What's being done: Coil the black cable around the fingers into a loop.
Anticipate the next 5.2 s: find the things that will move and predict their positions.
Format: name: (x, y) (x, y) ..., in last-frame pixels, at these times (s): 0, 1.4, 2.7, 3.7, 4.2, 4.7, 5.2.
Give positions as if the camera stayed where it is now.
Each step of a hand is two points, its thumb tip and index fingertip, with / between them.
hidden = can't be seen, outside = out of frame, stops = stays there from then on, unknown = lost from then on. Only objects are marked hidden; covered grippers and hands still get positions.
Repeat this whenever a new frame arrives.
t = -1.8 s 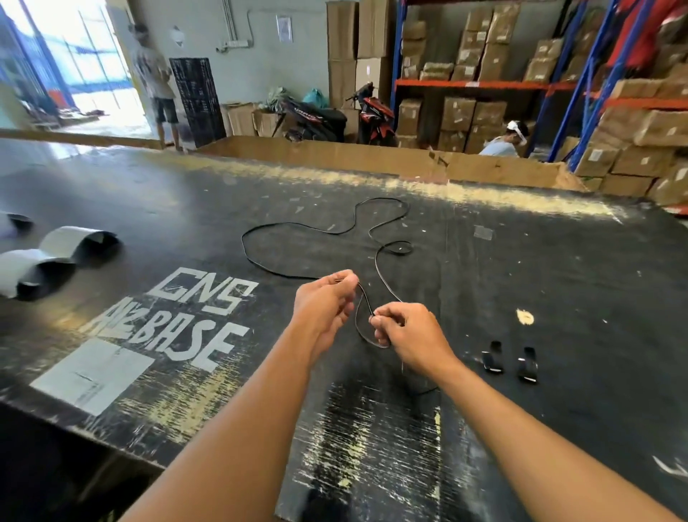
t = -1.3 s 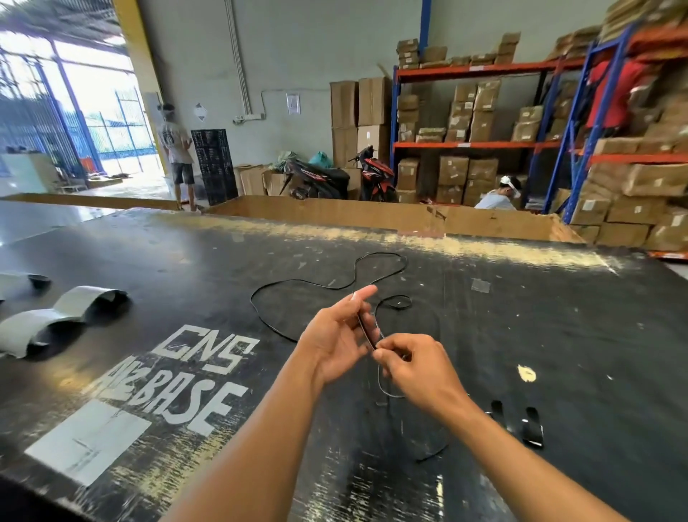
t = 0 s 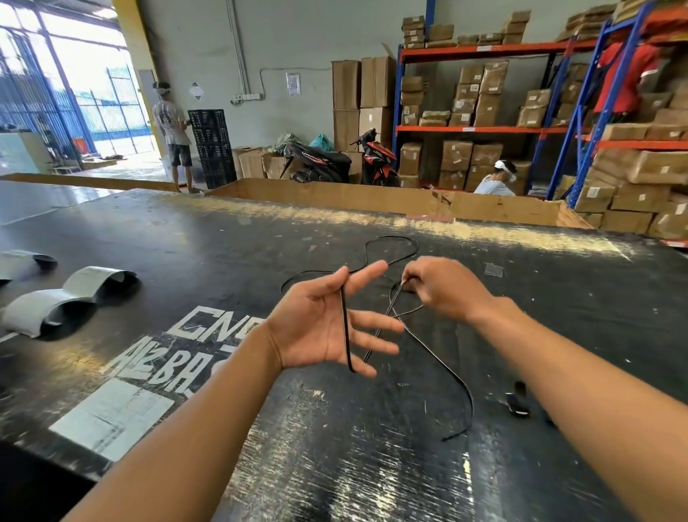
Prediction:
black cable: (376, 317) (337, 305) (330, 281) (321, 321) (320, 295) (289, 251) (283, 259)
left hand: (354, 274)/(389, 272) (295, 230)/(320, 216) (309, 241)/(336, 240) (309, 274)/(343, 267) (310, 257)/(333, 258) (266, 210)/(291, 213) (263, 212)/(301, 198)
right hand: (410, 280)/(402, 283) (339, 363)/(356, 377) (352, 253)/(355, 267) (348, 266)/(340, 270) (335, 237)/(345, 240) (312, 298)/(313, 317) (315, 315)/(316, 321)

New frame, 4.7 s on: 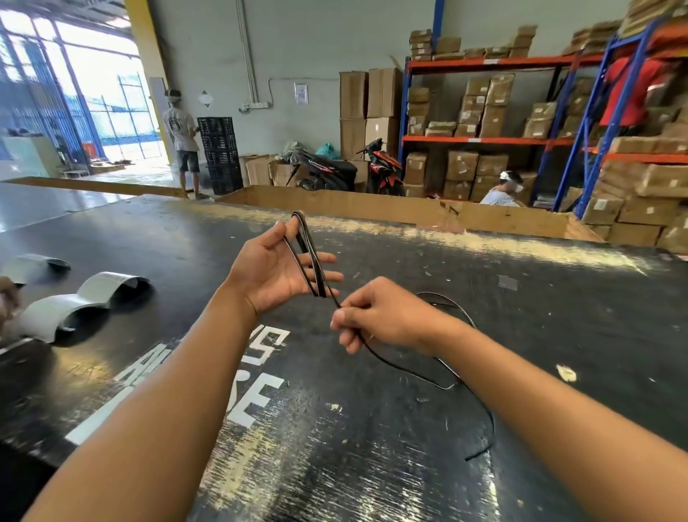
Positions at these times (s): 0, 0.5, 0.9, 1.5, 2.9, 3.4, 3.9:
black cable: (314, 264) (308, 272) (330, 325) (319, 279) (360, 318) (332, 272) (307, 257)
left hand: (291, 222)/(316, 225) (294, 225)/(330, 212) (324, 279)/(356, 272) (303, 243)/(328, 243) (358, 280)/(384, 280) (319, 236)/(343, 236) (292, 217)/(319, 223)
right hand: (337, 312)/(338, 330) (337, 328)/(338, 335) (357, 237)/(352, 246) (350, 264)/(361, 281) (390, 227)/(398, 229) (359, 266)/(364, 287) (326, 358)/(328, 376)

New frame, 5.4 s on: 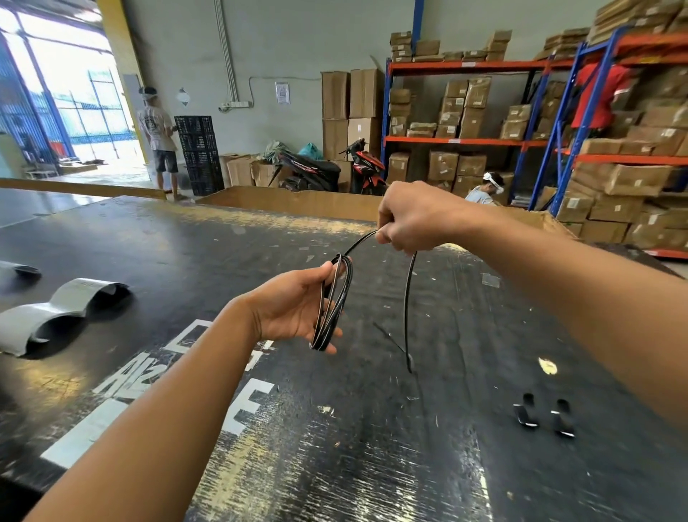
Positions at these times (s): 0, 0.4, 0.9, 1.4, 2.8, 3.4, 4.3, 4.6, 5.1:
black cable: (332, 303) (325, 266) (318, 251) (343, 240) (332, 299) (343, 251) (378, 331) (379, 321) (387, 301)
left hand: (334, 268)/(346, 290) (317, 227)/(339, 257) (302, 213)/(330, 234) (335, 194)/(363, 187) (331, 259)/(359, 279) (335, 209)/(362, 204) (397, 280)/(422, 271) (394, 275)/(418, 292) (380, 263)/(402, 285)
right hand: (376, 238)/(385, 244) (362, 281)/(365, 292) (339, 300)/(344, 328) (331, 365)/(320, 387) (378, 262)/(380, 276) (346, 391)/(329, 408) (416, 232)/(417, 235) (420, 210)/(412, 214) (398, 291)/(402, 292)

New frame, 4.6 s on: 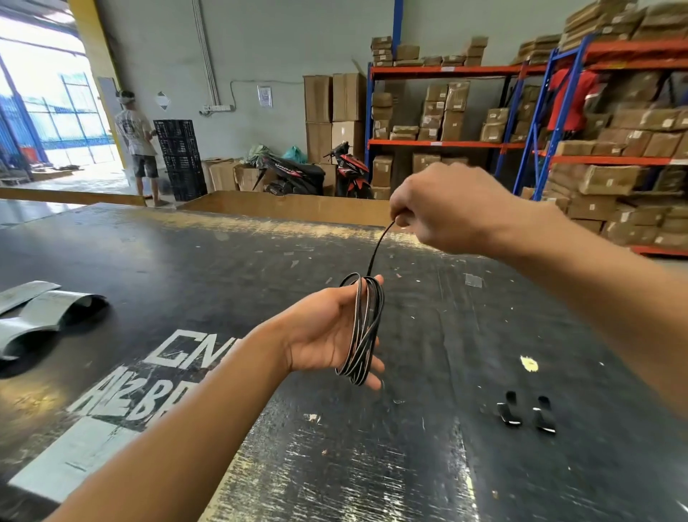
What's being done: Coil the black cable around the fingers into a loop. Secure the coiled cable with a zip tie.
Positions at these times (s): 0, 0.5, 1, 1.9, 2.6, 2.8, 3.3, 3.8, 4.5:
black cable: (362, 327) (370, 307) (373, 305) (387, 307) (398, 309) (405, 314) (428, 334) (440, 364) (435, 350)
left hand: (376, 280)/(400, 297) (363, 268)/(385, 290) (367, 264)/(383, 283) (385, 259)/(402, 276) (393, 268)/(413, 282) (396, 276)/(416, 286) (403, 310)/(418, 318) (439, 319)/(428, 341) (429, 296)/(436, 316)
right hand: (400, 216)/(392, 220) (379, 297)/(384, 298) (389, 303)/(381, 297) (395, 300)/(401, 284) (415, 297)/(400, 296) (422, 303)/(408, 303) (445, 315)/(434, 317) (456, 331)/(442, 329) (426, 348)/(436, 311)

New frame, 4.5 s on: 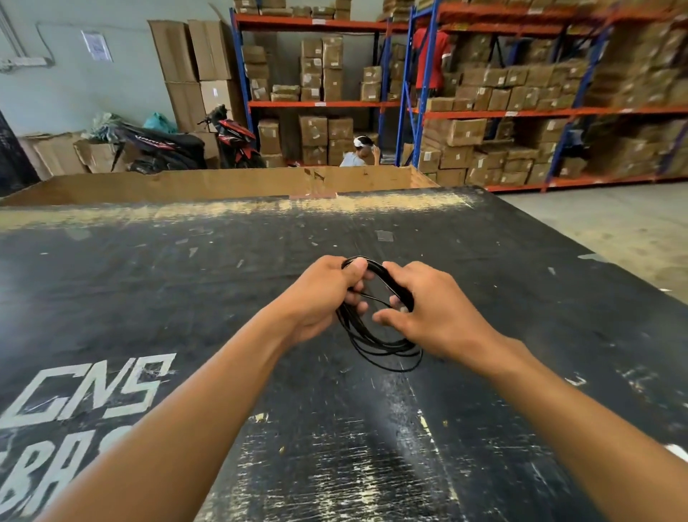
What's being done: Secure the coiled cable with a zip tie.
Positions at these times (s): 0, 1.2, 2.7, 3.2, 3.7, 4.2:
black cable: (380, 313) (416, 352) (438, 373) (419, 371) (398, 355) (427, 349)
black cable tie strap: (454, 340) (454, 340) (454, 340) (454, 340) (464, 325) (447, 321)
left hand: (364, 260)/(375, 278) (420, 316)/(412, 342) (427, 331)/(432, 353) (408, 330)/(409, 352) (387, 318)/(389, 341) (418, 309)/(418, 331)
right hand: (371, 313)/(373, 274) (438, 319)/(436, 323) (450, 346)/(440, 344) (459, 337)/(452, 342) (445, 333)/(452, 340) (441, 339)/(438, 336)

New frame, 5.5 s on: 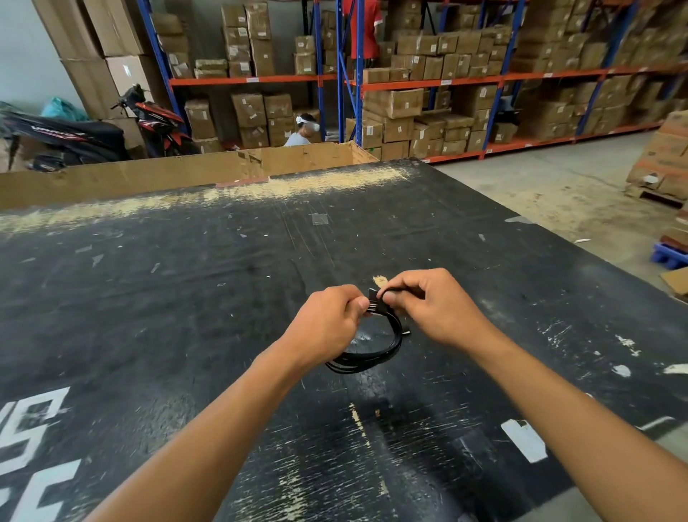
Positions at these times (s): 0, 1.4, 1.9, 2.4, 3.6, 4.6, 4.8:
black cable: (365, 337) (381, 339) (380, 341) (353, 315) (352, 308) (366, 320) (354, 319)
black cable tie strap: (378, 298) (396, 298) (394, 297) (361, 268) (356, 350) (365, 357) (353, 353)
left hand: (362, 297)/(359, 316) (380, 300)/(385, 321) (376, 295)/(380, 320) (337, 271)/(350, 291) (336, 270)/(340, 296) (356, 286)/(355, 303) (338, 285)/(339, 302)
right hand: (386, 294)/(377, 297) (391, 299)/(392, 294) (386, 289)/(389, 298) (373, 289)/(364, 304) (384, 272)/(390, 304) (384, 293)/(386, 315) (405, 287)/(404, 304)

